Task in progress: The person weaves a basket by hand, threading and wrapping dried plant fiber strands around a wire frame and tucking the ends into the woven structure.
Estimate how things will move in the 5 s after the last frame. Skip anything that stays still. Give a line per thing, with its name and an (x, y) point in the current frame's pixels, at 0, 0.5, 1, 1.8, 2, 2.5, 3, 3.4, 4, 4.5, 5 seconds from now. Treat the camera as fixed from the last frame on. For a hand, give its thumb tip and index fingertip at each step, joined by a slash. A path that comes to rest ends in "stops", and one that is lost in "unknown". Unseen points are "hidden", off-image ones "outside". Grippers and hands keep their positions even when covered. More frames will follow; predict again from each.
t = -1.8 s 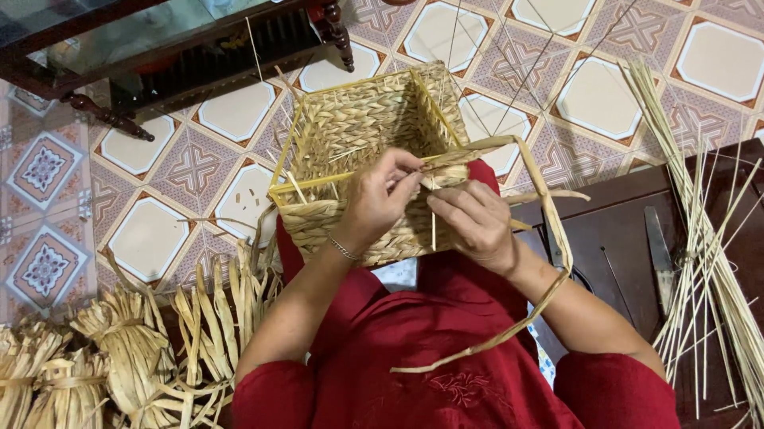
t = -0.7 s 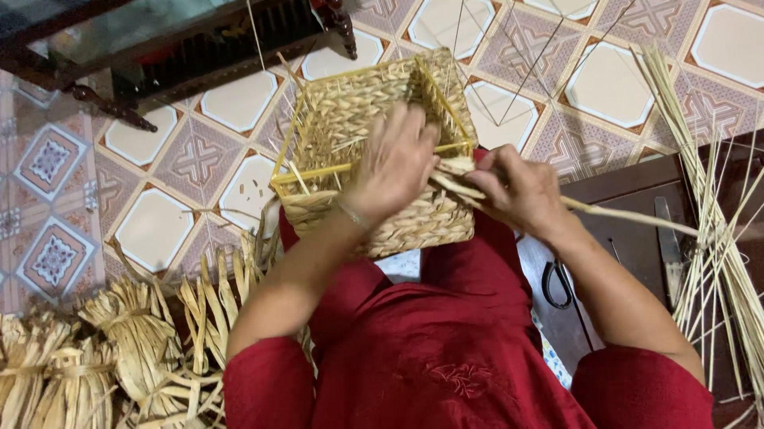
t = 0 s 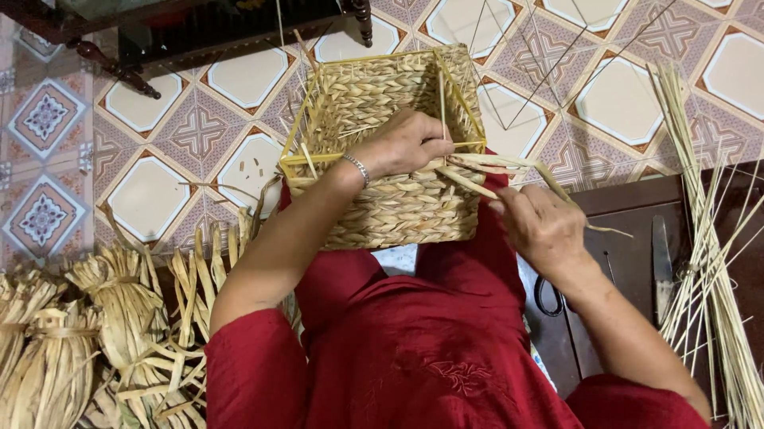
woven basket with yellow wire frame: (380, 153) (384, 155) (378, 154) (383, 156) (386, 149) (387, 147) (392, 141) (397, 135) (383, 145) (380, 144) (371, 150)
long dried fiber strand: (531, 166) (541, 157) (564, 170) (549, 194) (490, 168) (496, 152) (521, 153) (521, 153) (528, 181) (550, 222) (508, 245)
left hand: (453, 148)/(445, 156) (444, 148)/(439, 158) (447, 160)/(444, 159) (450, 168)/(461, 158) (452, 161)/(460, 158) (465, 149)/(436, 157) (444, 84)/(475, 119) (410, 72)/(468, 122) (448, 164)/(461, 148) (453, 162)/(470, 142) (209, 167)/(212, 156)
right hand: (500, 204)/(510, 201) (539, 196)/(547, 193) (533, 190)/(533, 189) (454, 197)/(467, 170) (483, 188)/(485, 165) (482, 154)/(476, 139) (505, 123)/(496, 134) (536, 118)/(527, 117) (598, 140)/(592, 140) (506, 144)/(507, 119) (487, 151)/(483, 143)

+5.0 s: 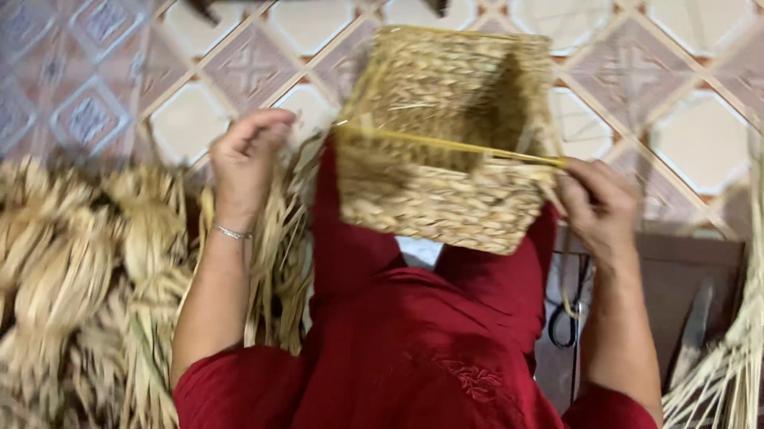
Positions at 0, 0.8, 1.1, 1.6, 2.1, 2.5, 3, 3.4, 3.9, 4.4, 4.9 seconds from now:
woven basket with yellow wire frame: (439, 143) (460, 135) (444, 151) (443, 162) (454, 153) (449, 161) (452, 160) (457, 162) (444, 161) (446, 159) (417, 163)
long dried fiber strand: (563, 280) (563, 252) (554, 216) (580, 241) (611, 270) (600, 268) (610, 274) (574, 216) (581, 227) (686, 285) (530, 164)
tan dried fiber strand: hidden (269, 181) (248, 140) (547, 215) outside (710, 220) (670, 201) (662, 199) (614, 197) (659, 211) (526, 179)
left hand: (280, 129)/(286, 118) (271, 197)/(265, 197) (237, 204)/(238, 193) (418, 265)/(423, 247) (546, 185)/(556, 153) (533, 184)/(530, 169) (534, 186)/(531, 177) (532, 187)/(525, 186) (521, 190)/(518, 187) (535, 188)/(532, 185) (502, 145)/(479, 162)
right hand: (566, 175)/(565, 166) (593, 173)/(593, 170) (574, 183)/(585, 177) (611, 179)/(581, 154) outside (575, 187)/(575, 178) (552, 187)/(547, 177) (564, 189)/(565, 199) (555, 234)/(573, 214) (561, 182)/(560, 176) (550, 170)/(541, 170)

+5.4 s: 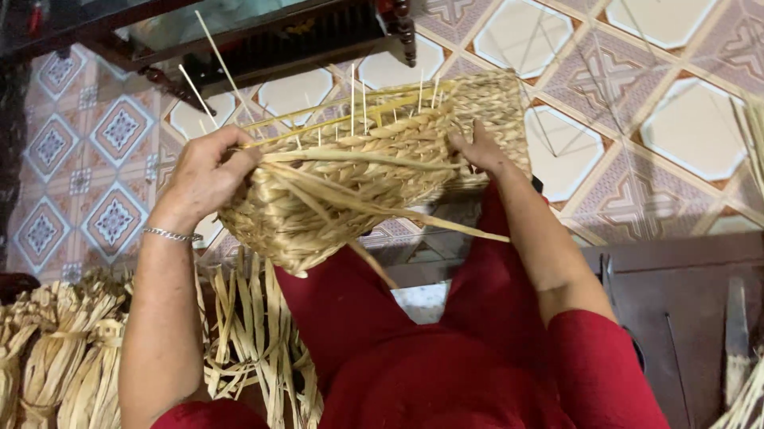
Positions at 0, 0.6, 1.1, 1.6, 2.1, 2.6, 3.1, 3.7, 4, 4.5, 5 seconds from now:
woven basket with yellow wire frame: (340, 173) (430, 152) (444, 164) (432, 156) (438, 156) stops
long dried fiber strand: (358, 158) (411, 175) (424, 186) (445, 185) (432, 172) (478, 191) (493, 194) (480, 172) (395, 198) (404, 212) (393, 209)
tan dried fiber strand: (388, 212) (422, 257) (438, 271) (424, 262) (348, 205) (377, 178) (373, 186) (352, 180) (353, 173) (456, 173) (468, 183)
left hand: (252, 155)/(254, 162) (298, 171)/(290, 177) (320, 183)/(320, 164) (324, 187)/(323, 190) (343, 172)/(346, 171) (348, 179)/(351, 192) (351, 172)/(353, 181) (357, 205)/(355, 173) (359, 186)/(352, 193) (357, 188)/(361, 187) (355, 186)/(353, 169)
right hand: (449, 137)/(465, 125) (524, 134)/(536, 121) (522, 124)/(541, 95) (376, 179)/(370, 169) (347, 219)/(343, 200) (358, 179)/(364, 178) (370, 188)/(367, 179) (351, 169)/(353, 172) (357, 155)/(364, 162) (356, 168)/(375, 163) (372, 174)/(389, 168)

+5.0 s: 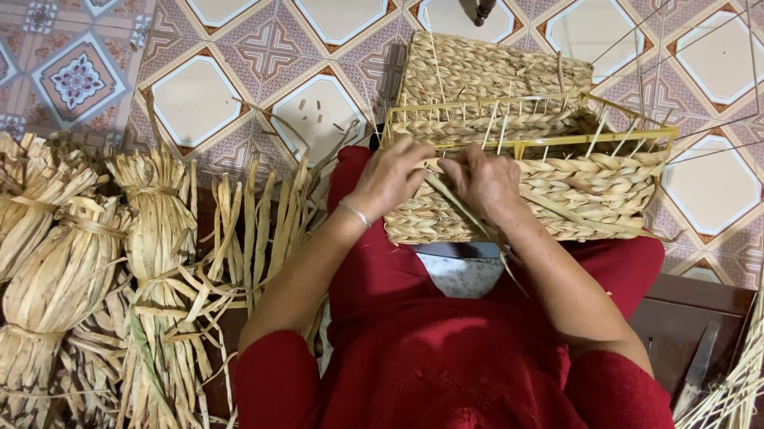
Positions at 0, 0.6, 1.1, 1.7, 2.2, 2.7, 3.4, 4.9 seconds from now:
tan dried fiber strand: (555, 211) (570, 215) (595, 192) hidden hidden hidden hidden hidden
left hand: (425, 171)/(431, 153) (422, 153)/(417, 153) (415, 162)/(435, 142) (443, 188)/(430, 178) (422, 169)/(429, 170) (434, 149)/(441, 144) (450, 183)/(442, 183) (438, 152)/(473, 133)
right hand: (443, 162)/(461, 162) (453, 172)/(463, 179) (462, 195)/(465, 178) (453, 161)/(476, 158) (464, 163)/(487, 162) (461, 186)/(484, 175) (464, 161)/(476, 151) (485, 191)/(490, 171)

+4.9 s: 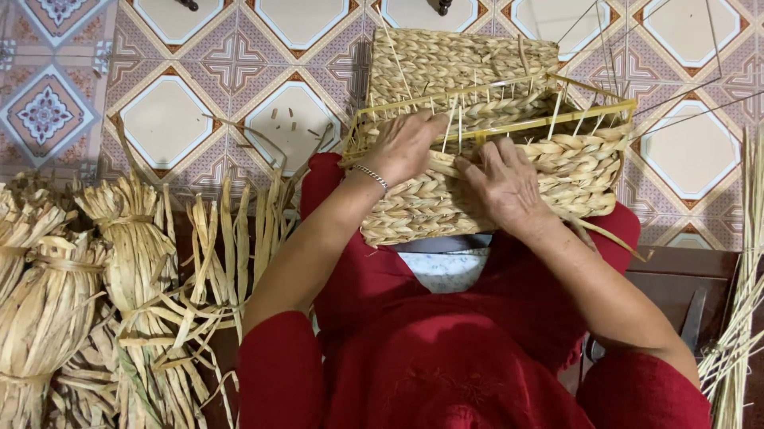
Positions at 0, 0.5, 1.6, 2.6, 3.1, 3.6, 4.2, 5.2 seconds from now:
woven basket with yellow wire frame: (489, 161) (488, 166) (488, 167) (458, 165) (460, 171) (470, 161) (482, 152) (465, 168)
wide pale dried fiber strand: hidden hidden hidden hidden hidden hidden (205, 220) (687, 271)
left hand: (409, 147)/(442, 125) (415, 173)/(454, 144) (432, 150)/(425, 142) (417, 144)/(418, 145) (411, 123)/(413, 120) (205, 236)/(205, 235) (234, 230)/(224, 233) (424, 149)/(422, 121)
right hand: (458, 182)/(460, 162) (476, 171)/(474, 170) (477, 161)/(504, 166) (547, 182)/(564, 193) (552, 172)/(575, 178) (582, 171)/(599, 176) (589, 158)/(607, 149) (735, 143)/(762, 137)

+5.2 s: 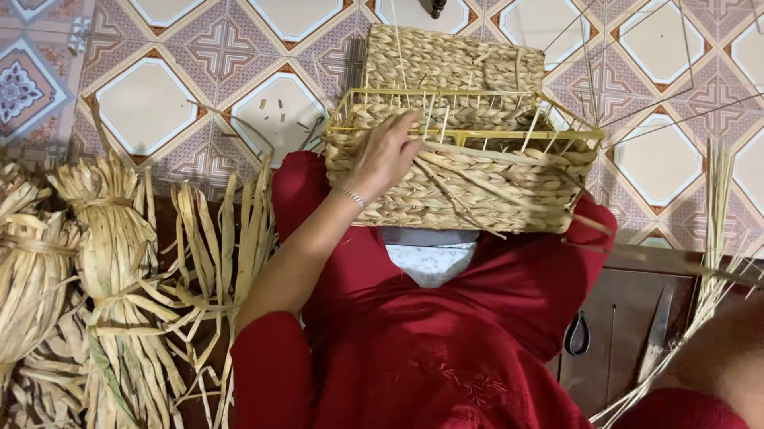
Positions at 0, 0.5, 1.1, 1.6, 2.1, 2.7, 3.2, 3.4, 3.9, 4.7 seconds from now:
wide pale dried fiber strand: (668, 262) (574, 212) (574, 183) (579, 200) (493, 208) (474, 185) (496, 201) (525, 215) (521, 244) (442, 175)
left hand: (419, 140)/(418, 113) (409, 166)/(405, 168) (415, 139)/(416, 125) (420, 153)/(440, 136) (446, 155)/(445, 141) (433, 140)/(436, 133) (441, 145)/(423, 68) (437, 146)/(430, 137) (435, 156)/(435, 147) (413, 130)/(436, 127)
right hand: (714, 141)/(738, 136) (447, 161)/(453, 157) (435, 170)/(457, 164) (484, 174)/(482, 169) (479, 149)/(483, 147) (486, 163)/(501, 167) (536, 244)/(547, 220) (586, 277)/(591, 270) (533, 189)/(549, 169) (440, 173)/(438, 157)

